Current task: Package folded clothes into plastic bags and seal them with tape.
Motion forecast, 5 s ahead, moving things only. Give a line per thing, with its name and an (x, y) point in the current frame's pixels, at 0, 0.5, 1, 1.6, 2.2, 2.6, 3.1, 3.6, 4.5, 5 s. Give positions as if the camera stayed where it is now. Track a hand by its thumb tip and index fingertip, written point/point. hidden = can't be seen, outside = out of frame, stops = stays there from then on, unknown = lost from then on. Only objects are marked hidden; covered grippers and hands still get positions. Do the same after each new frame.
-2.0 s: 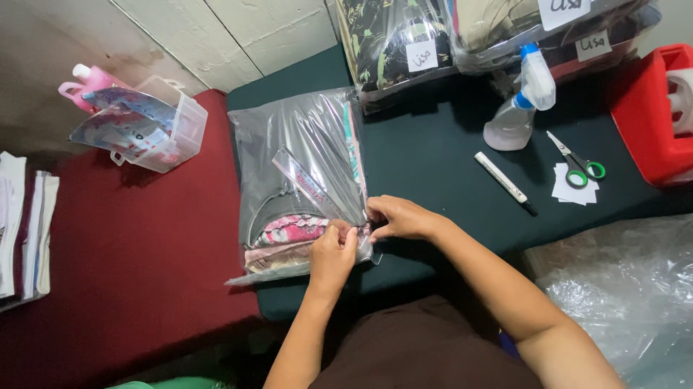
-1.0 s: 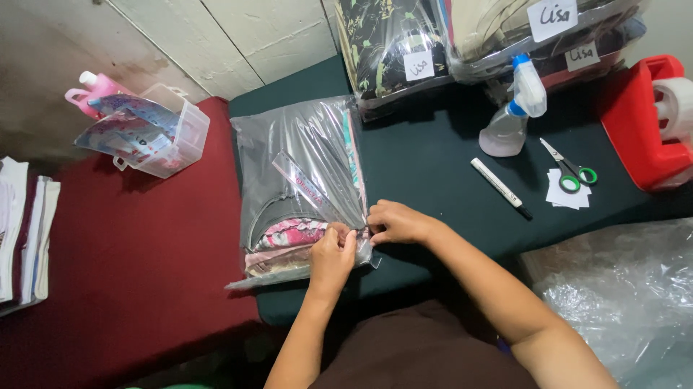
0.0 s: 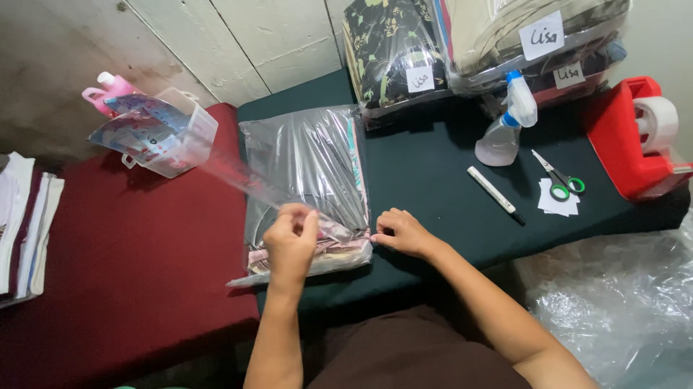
clear plastic bag of folded gray and pink clothes: (306, 191) (296, 192) (307, 187) (300, 189) (292, 191) (297, 193) (285, 194) (297, 190) (289, 192) (290, 193)
clear plastic ruler: (265, 191) (361, 191) (428, 190) (418, 182) (435, 138) (328, 163) (307, 179) (282, 243) (279, 238) (284, 227)
left hand: (313, 213)/(309, 214) (352, 243)/(347, 232) (252, 217)/(260, 223) (294, 268)/(290, 264) (312, 293)/(304, 289) (304, 297)/(305, 290) (297, 297)/(294, 292) (298, 297)/(298, 293) (292, 297)/(291, 297) (292, 290)/(290, 289)
right hand: (374, 240)/(383, 236) (390, 239)/(380, 228) (447, 217)/(449, 196) (426, 211)/(436, 178) (444, 185)/(446, 175) (317, 223)/(312, 220) (315, 220)/(308, 216) (285, 273)/(279, 271) (286, 277)/(284, 276) (293, 271)/(291, 269)

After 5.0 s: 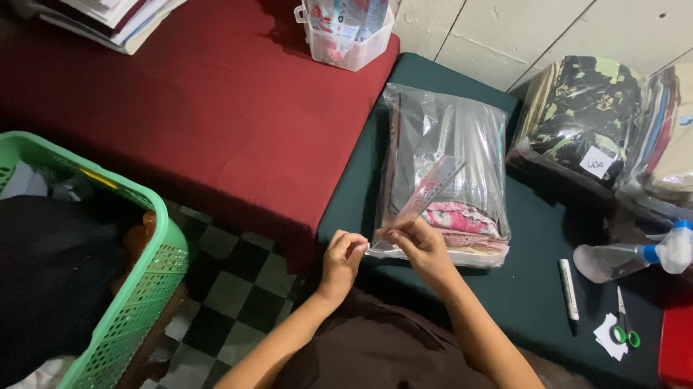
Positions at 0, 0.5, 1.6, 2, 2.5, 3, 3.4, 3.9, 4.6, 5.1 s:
clear plastic ruler: (420, 197) (417, 200) (408, 211) (405, 210) (397, 220) (396, 215) (393, 215) (395, 215) (402, 205) (429, 232)
left hand: (364, 244)/(363, 242) (371, 251)/(371, 243) (375, 248)/(382, 244) (378, 242)/(393, 234) (374, 246)/(381, 233) (388, 246)/(384, 237) (386, 246)/(384, 241) (389, 249)/(387, 242) (387, 248)/(379, 247) (374, 246)/(381, 236)
right hand: (393, 234)/(391, 231) (390, 233)/(387, 227) (392, 249)/(381, 222) (390, 243)/(386, 218) (390, 240)/(396, 228) (384, 242)/(389, 218) (404, 260)/(394, 249) (391, 257)/(391, 248) (386, 253)/(397, 237) (386, 251)/(396, 240)

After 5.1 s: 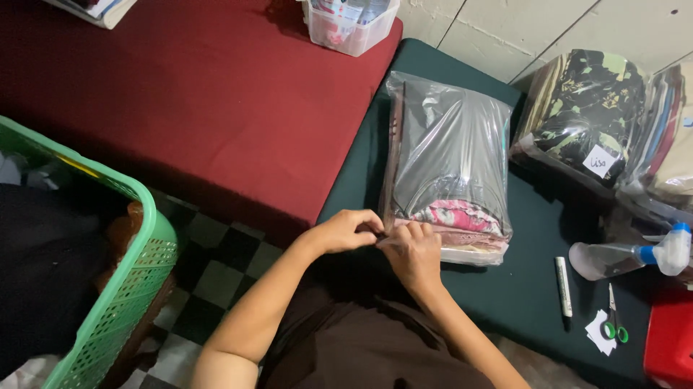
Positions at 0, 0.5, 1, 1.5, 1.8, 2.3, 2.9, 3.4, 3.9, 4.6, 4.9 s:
clear plastic bag of folded gray and pink clothes: (448, 170) (455, 175) (459, 171) (453, 169) (453, 169) (458, 169) (466, 167) (472, 166) (474, 165) (484, 166) (481, 164)
clear plastic ruler: (429, 225) (457, 254) (487, 257) (477, 204) (471, 203) (469, 211) (466, 202) (479, 196) (466, 185) (465, 167) (462, 162)
left hand: (373, 239)/(380, 228) (391, 235)/(403, 232) (403, 247)/(417, 241) (425, 241)/(430, 234) (426, 241)/(433, 237) (426, 242)/(432, 242) (434, 241)/(440, 240) (448, 239)/(454, 234) (447, 238)/(456, 234) (449, 240)/(453, 235) (446, 238)/(450, 233)
right hand: (385, 244)/(395, 232) (406, 257)/(416, 236) (423, 255)/(435, 246) (446, 257)/(456, 250) (453, 272)/(458, 274) (435, 270)/(450, 269) (433, 270)/(454, 266) (440, 267)/(466, 263) (473, 277)/(500, 275) outside outside

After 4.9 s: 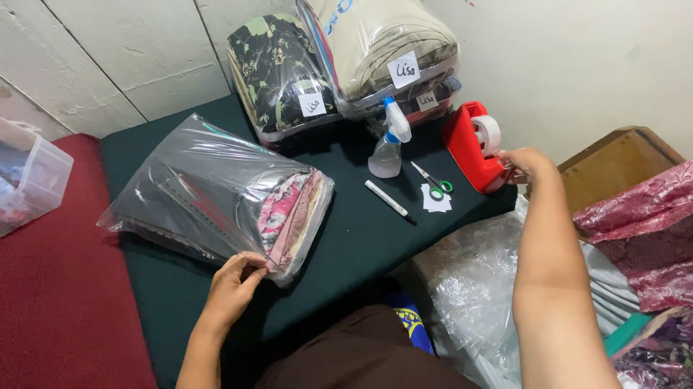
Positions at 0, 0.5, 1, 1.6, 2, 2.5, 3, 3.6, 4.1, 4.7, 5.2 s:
clear plastic bag of folded gray and pink clothes: (222, 198) (220, 198) (221, 197) (221, 195) (220, 210) (208, 212) (203, 216) (196, 220) (200, 218) stops
clear plastic ruler: (206, 213) (205, 213) (206, 212) (205, 211) (204, 228) (210, 230) (210, 230) (212, 230) (210, 228) (219, 231) (218, 229)
piece of clear tape: hidden hidden (507, 167) (508, 171) (503, 184) (345, 243) (275, 276) (268, 266) hidden hidden hidden
left hand: (264, 270)/(263, 264) (265, 271)/(264, 263) (265, 271)/(264, 264) (265, 272)/(264, 264) (264, 274)/(264, 268) (263, 271)/(262, 263) (262, 270)/(261, 261) (263, 268)/(262, 259) (265, 288)/(254, 282) (264, 280)/(255, 285) (266, 279)/(257, 287)
right hand: (500, 152)/(500, 161) (516, 158)/(509, 158) (517, 168)/(516, 170) (518, 173)/(515, 172) (506, 178)/(507, 180) (354, 270)/(348, 246) (276, 292)/(277, 280) (274, 284)/(270, 271) (273, 281)/(272, 272) (277, 279)/(277, 269) (273, 281)/(278, 270)

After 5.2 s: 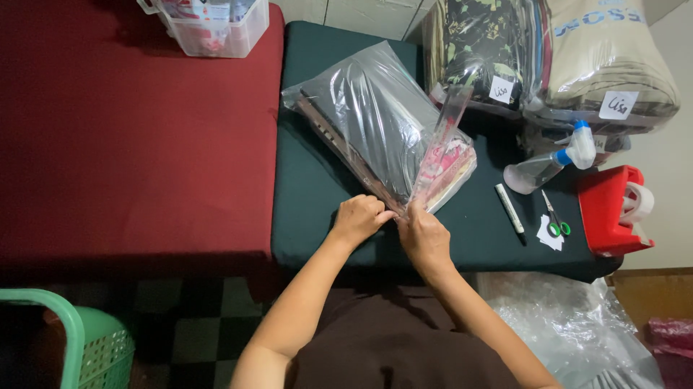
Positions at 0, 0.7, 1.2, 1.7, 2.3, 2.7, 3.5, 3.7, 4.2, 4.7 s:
clear plastic bag of folded gray and pink clothes: (381, 129) (386, 130) (393, 126) (398, 127) (396, 130) (402, 130) (403, 134) (405, 133) (405, 139) (387, 142)
clear plastic ruler: (440, 146) (443, 154) (443, 154) (443, 154) (443, 154) (440, 150) (494, 108) (562, 100) (507, 217) (510, 207)
left hand: (393, 214)/(379, 214) (396, 215)/(380, 215) (395, 215)/(381, 214) (399, 217)/(375, 218) (387, 212)/(374, 213) (408, 221)/(401, 216) (411, 220)/(399, 220) (418, 220)/(405, 222) (368, 125)/(366, 123) (411, 81)/(408, 71)
right hand: (402, 218)/(414, 212) (416, 228)/(439, 225) (411, 227)/(434, 217) (409, 222)/(434, 218) (422, 228)/(439, 227) (419, 199)/(422, 191) (446, 171)/(443, 171) (485, 168)/(482, 167) (489, 236)/(510, 222) (421, 234)/(429, 222)

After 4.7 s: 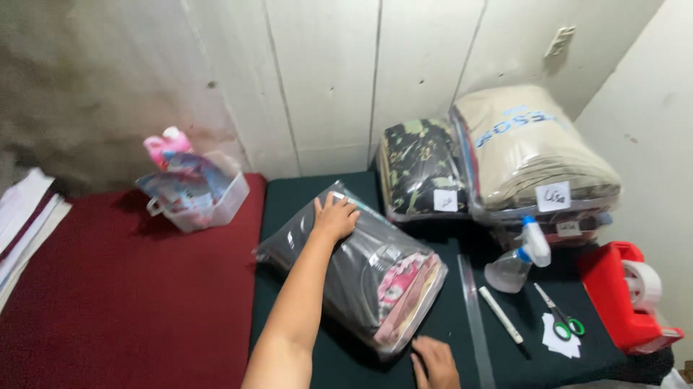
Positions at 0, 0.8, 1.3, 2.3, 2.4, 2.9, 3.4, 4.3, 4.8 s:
clear plastic bag of folded gray and pink clothes: (354, 268) (351, 284) (345, 318) (345, 290) (339, 290) (351, 281) stops
clear plastic ruler: (475, 320) (475, 320) (475, 320) (475, 320) (475, 320) (475, 320) (472, 299) (471, 321) (471, 321)
left hand: (359, 213)/(356, 203) (332, 225)/(328, 223) (279, 287)/(262, 286) (310, 383)/(304, 359) (310, 387)/(304, 362) (317, 388)/(306, 383) (305, 386)/(297, 380) (330, 326)/(320, 297) (352, 261)/(356, 244)
right hand: (412, 355)/(414, 341) (426, 356)/(425, 348) (402, 357)/(407, 338) (416, 320)/(408, 311) (421, 333)/(414, 314) (436, 339)/(441, 322) (465, 331)/(472, 311) (344, 320)/(349, 285) (332, 325)/(347, 283)

